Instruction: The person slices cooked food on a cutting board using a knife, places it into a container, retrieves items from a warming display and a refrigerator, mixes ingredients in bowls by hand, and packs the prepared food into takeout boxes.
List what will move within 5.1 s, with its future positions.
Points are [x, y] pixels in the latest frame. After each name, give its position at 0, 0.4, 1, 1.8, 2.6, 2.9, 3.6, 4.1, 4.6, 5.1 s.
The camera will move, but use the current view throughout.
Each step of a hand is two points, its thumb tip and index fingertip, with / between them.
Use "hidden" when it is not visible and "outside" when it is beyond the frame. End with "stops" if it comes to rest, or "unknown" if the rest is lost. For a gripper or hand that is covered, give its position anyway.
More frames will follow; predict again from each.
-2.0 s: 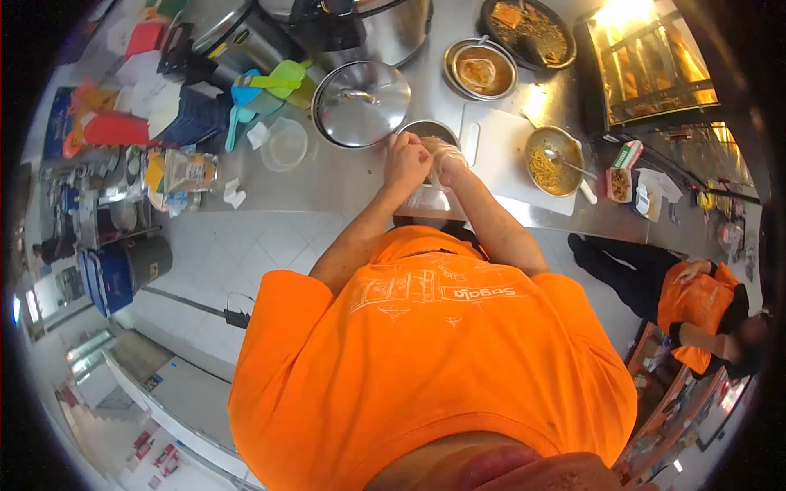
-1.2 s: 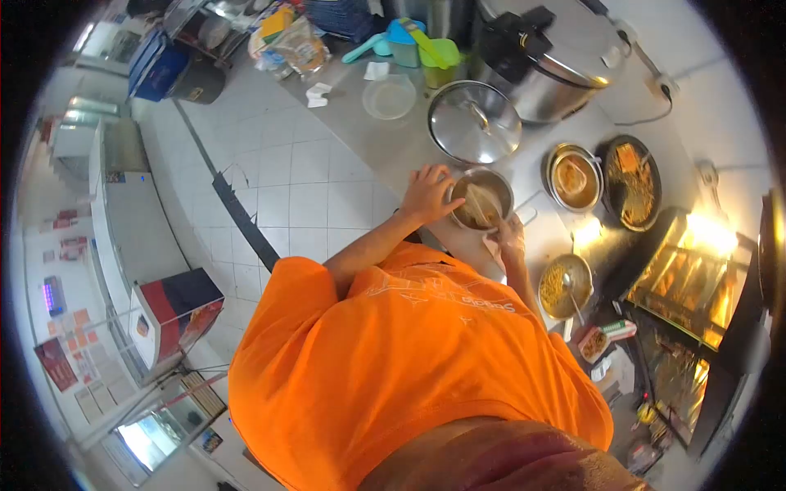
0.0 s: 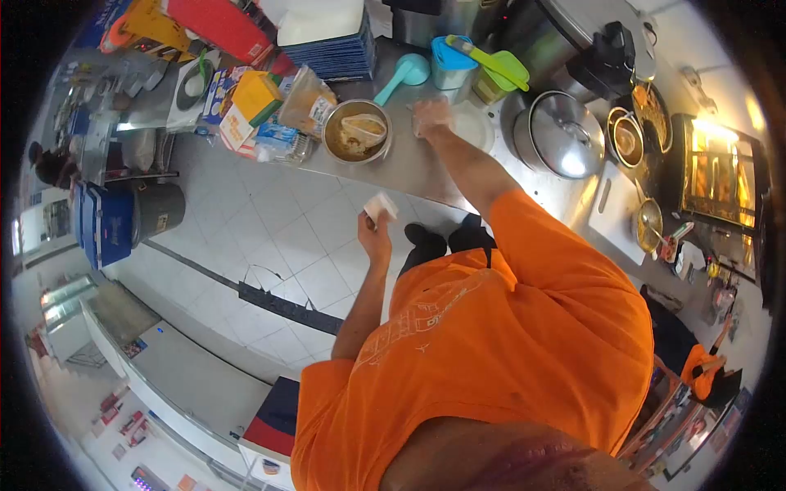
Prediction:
steel pot with shiny lid: [562, 135] [562, 135] [562, 135] [562, 135] [563, 135] [521, 127] [458, 115] stops
clear plastic jug: [470, 129] [470, 129] [424, 189] [421, 193] [440, 159] [459, 159] [541, 149] [542, 134] stops
crumpled white tissue: [381, 207] [454, 146] [492, 129] [508, 210] [574, 201] stops
left hand: [384, 211]/[376, 206] [449, 150]/[439, 147] [413, 212]/[408, 207] [407, 222]/[402, 213] [423, 190]/[416, 181] [441, 187]/[436, 176] [529, 163]/[526, 164] [444, 27]/[424, 7] outside outside
right hand: [414, 113]/[421, 104] [466, 140]/[460, 136] [497, 139]/[497, 128] [517, 227]/[515, 213] [600, 136]/[595, 133] [563, 135]/[561, 131] [611, 175]/[606, 174] [586, 170]/[583, 178] [562, 264]/[563, 272] [504, 290]/[509, 290]

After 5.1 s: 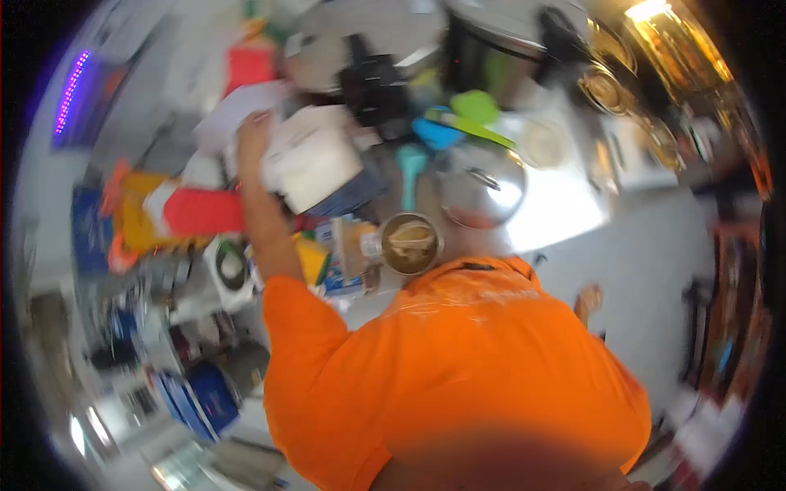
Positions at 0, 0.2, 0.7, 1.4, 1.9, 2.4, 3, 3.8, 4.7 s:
green and white takeout box: [257, 25] [257, 25] [238, 11] [580, 212] [587, 187] stops
steel mixing bowl: [663, 144] [663, 144] [663, 144] [663, 144] [663, 144] [663, 145] [680, 160] [628, 212] [588, 190]
metal spoon: [669, 144] [669, 144] [669, 144] [669, 144] [669, 144] [669, 144] [686, 159] [632, 212] [578, 211]
yellow noodles: [659, 152] [659, 152] [659, 152] [659, 152] [659, 152] [658, 152] [671, 163] [611, 214] [573, 194]
left hand: [267, 114]/[266, 111] [252, 81]/[245, 84] [247, 5]/[235, 9] [606, 259]/[603, 250] [643, 206]/[629, 200] [656, 150]/[651, 152] [678, 165]/[676, 169] [631, 240]/[630, 248] [598, 206]/[590, 208]
right hand: [587, 285]/[591, 282] [591, 293]/[593, 294] [579, 237]/[583, 231] [612, 256]/[611, 257] [668, 248]/[668, 249] [683, 146]/[681, 148] [697, 171]/[691, 162] [645, 219]/[639, 212] [597, 215]/[587, 208]

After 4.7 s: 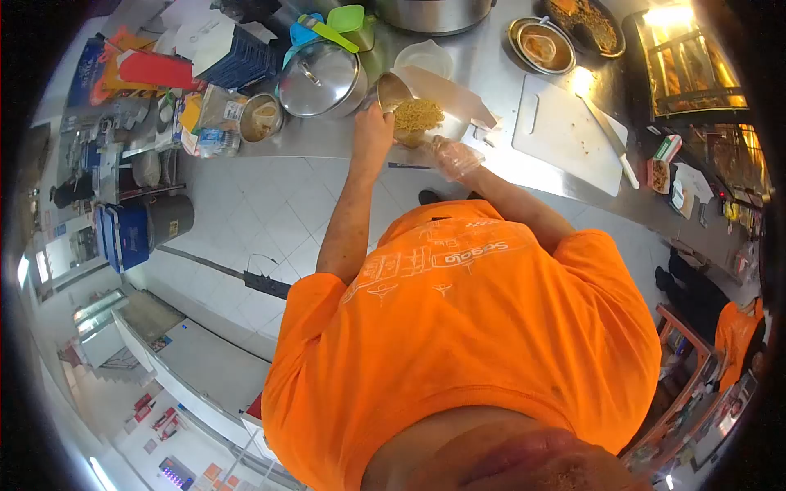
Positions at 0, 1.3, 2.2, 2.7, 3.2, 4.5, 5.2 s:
green and white takeout box: [436, 117] [436, 117] [436, 117] [436, 117] [436, 117] [426, 112] [612, 175]
steel mixing bowl: [395, 98] [396, 116] [406, 112] [495, 55] [528, 37] stops
yellow noodles: [416, 117] [437, 121] [437, 121] [437, 121] [437, 121] [422, 122] [605, 182]
steel bowl with brown sauce: [544, 48] [544, 48] [544, 48] [547, 45] [604, 48] [529, 27] [529, 27]
left hand: [390, 114]/[386, 116] [376, 128]/[372, 135] [372, 142]/[377, 136] [490, 70]/[491, 63] [536, 42]/[535, 44] [386, 111]/[390, 112] [585, 170]/[584, 164]
right hand: [442, 151]/[431, 138] [433, 152]/[430, 141] [518, 81]/[529, 73] [573, 51]/[577, 53] [626, 64]/[625, 65] [614, 162]/[611, 164] [699, 230]/[699, 235]

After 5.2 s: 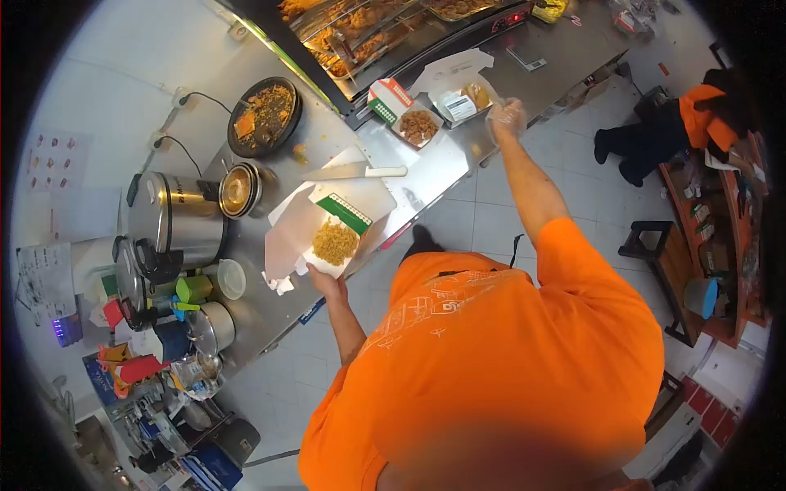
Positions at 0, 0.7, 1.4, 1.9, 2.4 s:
green and white takeout box: [327, 236] [533, 74] [585, 29] stops
yellow noodles: [334, 242] [528, 85] [584, 31] stops
left hand: [307, 263]/[315, 249] [496, 66]/[512, 73] outside outside [566, 65]/[556, 55]
right hand: [496, 102]/[507, 102] [589, 195]/[591, 202] [634, 174]/[630, 179] [598, 137]/[597, 132] [577, 71]/[573, 74]

